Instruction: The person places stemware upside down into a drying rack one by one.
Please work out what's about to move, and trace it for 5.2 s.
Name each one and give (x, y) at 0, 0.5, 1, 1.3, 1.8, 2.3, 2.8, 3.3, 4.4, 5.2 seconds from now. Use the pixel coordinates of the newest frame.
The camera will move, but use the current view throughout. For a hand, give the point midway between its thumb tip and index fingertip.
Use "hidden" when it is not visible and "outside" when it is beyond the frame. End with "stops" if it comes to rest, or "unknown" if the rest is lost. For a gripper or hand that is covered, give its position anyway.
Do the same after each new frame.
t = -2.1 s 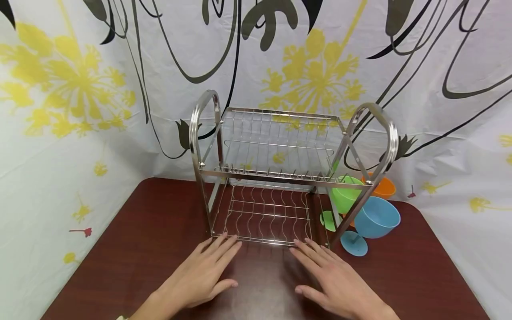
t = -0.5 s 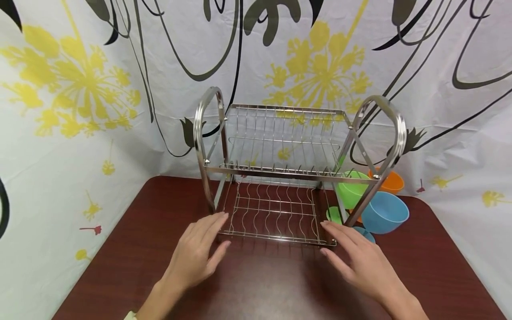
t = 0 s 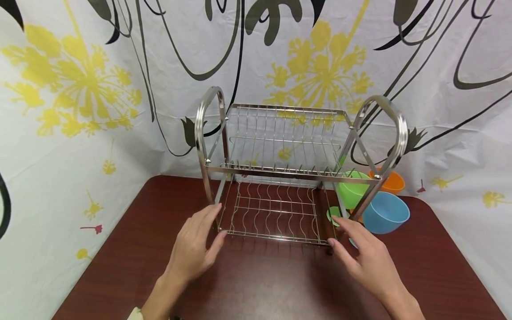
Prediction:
left hand: (227, 218) (222, 211) (215, 201) (213, 198) (215, 194) (214, 192) (213, 190) (216, 188) stops
right hand: (336, 231) (345, 225) (359, 223) (366, 220) (378, 217) (396, 217) (400, 216) (403, 215) (396, 214) (398, 214)

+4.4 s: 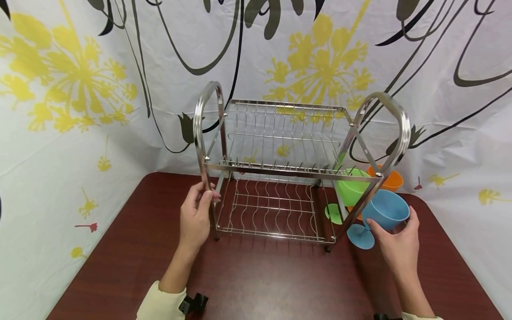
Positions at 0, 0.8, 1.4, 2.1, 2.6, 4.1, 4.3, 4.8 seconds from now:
blue plastic goblet: (380, 217) (384, 217) (386, 219) (386, 228) (381, 235) (356, 241) (352, 240) (347, 237)
right hand: (395, 212) (397, 212) (399, 216) (400, 224) (395, 232) (370, 236) (367, 235) (362, 232)

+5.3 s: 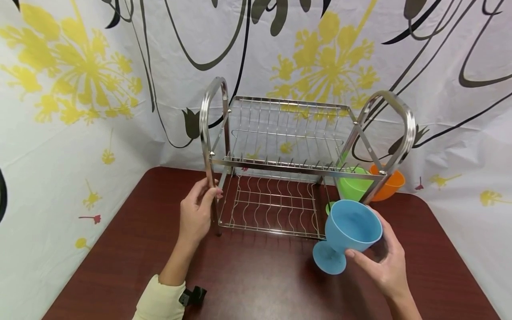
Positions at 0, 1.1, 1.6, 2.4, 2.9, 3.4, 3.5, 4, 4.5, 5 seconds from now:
blue plastic goblet: (348, 233) (328, 230) (310, 232) (302, 228) (304, 224) (304, 220) (304, 219) (303, 219) stops
left hand: (222, 183) (217, 187) (216, 188) (212, 188) (218, 189) (230, 193) (232, 194) (242, 197) (250, 198) (254, 200)
right hand: (362, 229) (341, 227) (323, 229) (313, 226) (316, 224) stops

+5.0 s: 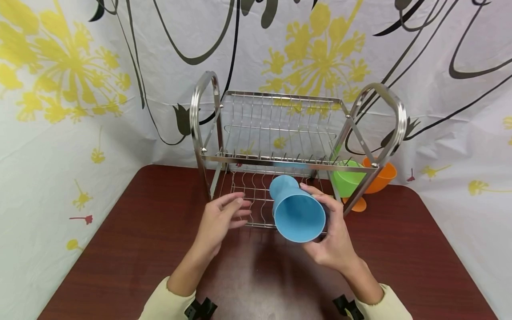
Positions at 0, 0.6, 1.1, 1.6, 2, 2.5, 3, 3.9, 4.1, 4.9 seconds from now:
blue plastic goblet: (296, 210) (289, 211) (287, 212) (283, 210) (282, 209) (279, 210) stops
left hand: (248, 197) (254, 200) (260, 204) (264, 207) (267, 207) (272, 208) (275, 213) stops
right hand: (309, 217) (302, 222) (298, 228) (295, 227) (295, 229) (292, 229) (291, 230) (294, 226) (297, 223) (296, 220)

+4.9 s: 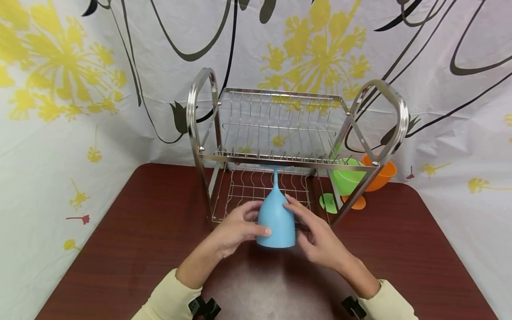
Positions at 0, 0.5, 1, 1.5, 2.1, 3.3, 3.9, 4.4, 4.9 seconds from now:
blue plastic goblet: (276, 212) (277, 213) (281, 211) (283, 209) (283, 213) (294, 218) (300, 215) (310, 210) (318, 199)
left hand: (274, 216) (274, 216) (276, 217) (277, 217) (277, 221) (244, 207) (228, 200) (217, 197) (209, 192)
right hand: (295, 219) (287, 220) (288, 217) (289, 216) (289, 221) (301, 226) (307, 224) (316, 218) (324, 209)

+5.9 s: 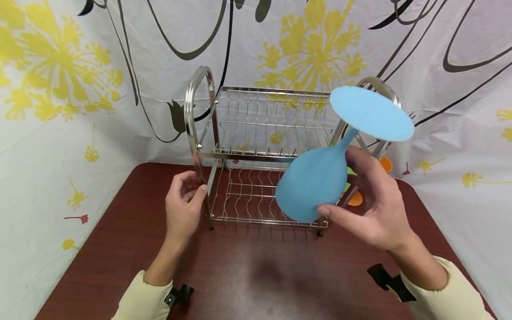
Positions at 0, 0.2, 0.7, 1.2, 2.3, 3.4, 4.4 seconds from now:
blue plastic goblet: (326, 169) (333, 153) (352, 124) (352, 96) (335, 107) (328, 117) (330, 117)
right hand: (336, 178) (341, 162) (362, 132) (353, 103) (340, 104) (334, 115) (335, 115)

